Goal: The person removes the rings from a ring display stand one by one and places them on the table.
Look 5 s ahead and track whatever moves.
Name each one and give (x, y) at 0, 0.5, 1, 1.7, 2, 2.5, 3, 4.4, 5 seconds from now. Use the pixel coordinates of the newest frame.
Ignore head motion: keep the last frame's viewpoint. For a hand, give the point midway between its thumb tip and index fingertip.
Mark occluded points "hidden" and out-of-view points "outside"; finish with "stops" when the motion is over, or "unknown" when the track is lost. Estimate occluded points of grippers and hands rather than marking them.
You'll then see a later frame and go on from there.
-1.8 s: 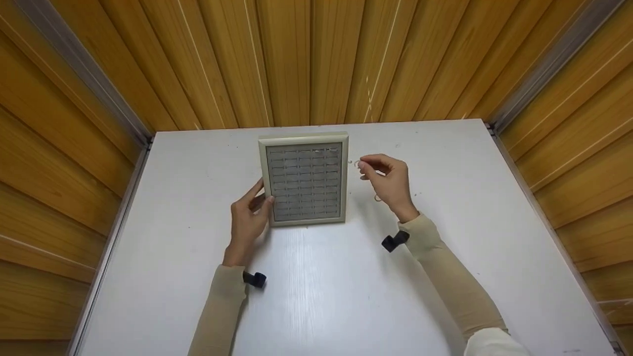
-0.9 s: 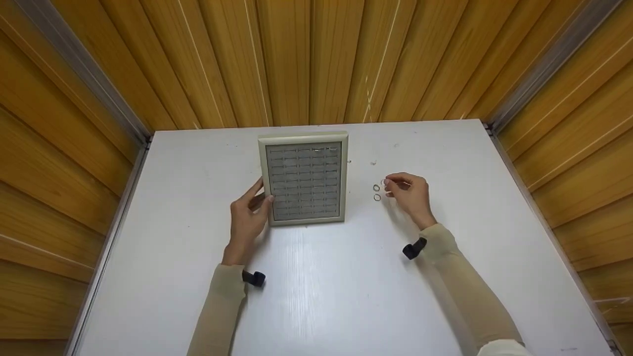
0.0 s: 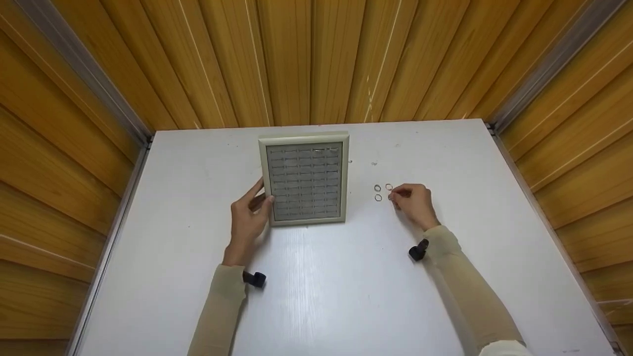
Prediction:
right hand: (396, 198) (396, 198) (397, 197) (389, 179) (375, 168) (357, 157) (342, 154) stops

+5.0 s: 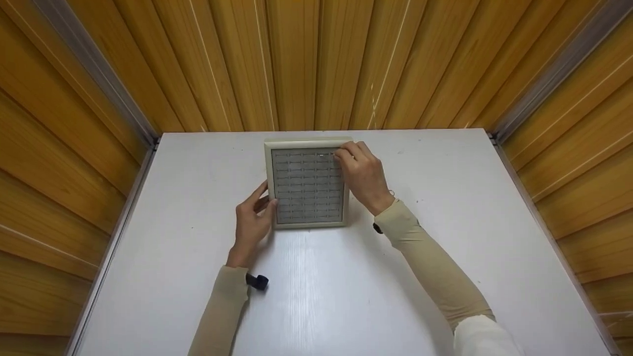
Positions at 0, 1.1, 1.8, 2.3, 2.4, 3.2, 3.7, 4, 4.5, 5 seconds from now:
small metal ring: (335, 153) (338, 156) (357, 160) (375, 167) (378, 170) (382, 196) (381, 206) (381, 214) stops
right hand: (341, 157) (344, 160) (364, 163) (381, 170) (384, 173) (390, 198) (388, 208) (388, 214) stops

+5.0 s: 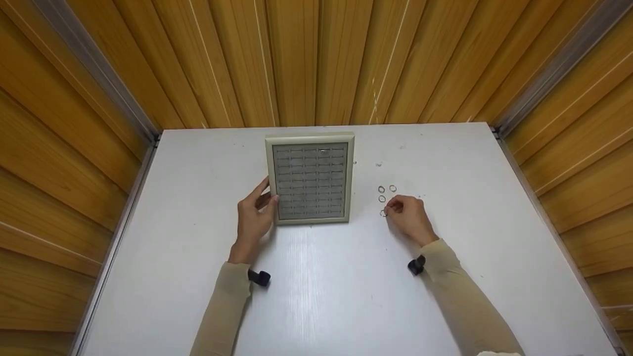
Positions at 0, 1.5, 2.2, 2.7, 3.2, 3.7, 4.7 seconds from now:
right hand: (392, 213) (369, 168) (339, 153) (329, 154) stops

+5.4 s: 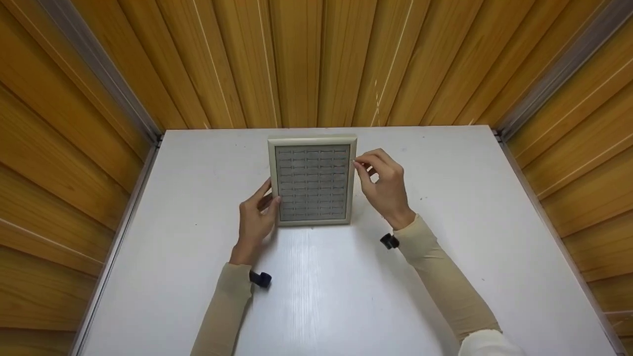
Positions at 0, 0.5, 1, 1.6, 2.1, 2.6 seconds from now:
shiny silver ring: (355, 161) (375, 170) (387, 182) (397, 195) (397, 208) (397, 213)
right hand: (359, 166) (381, 175) (394, 186) (404, 197) (406, 209) (406, 215)

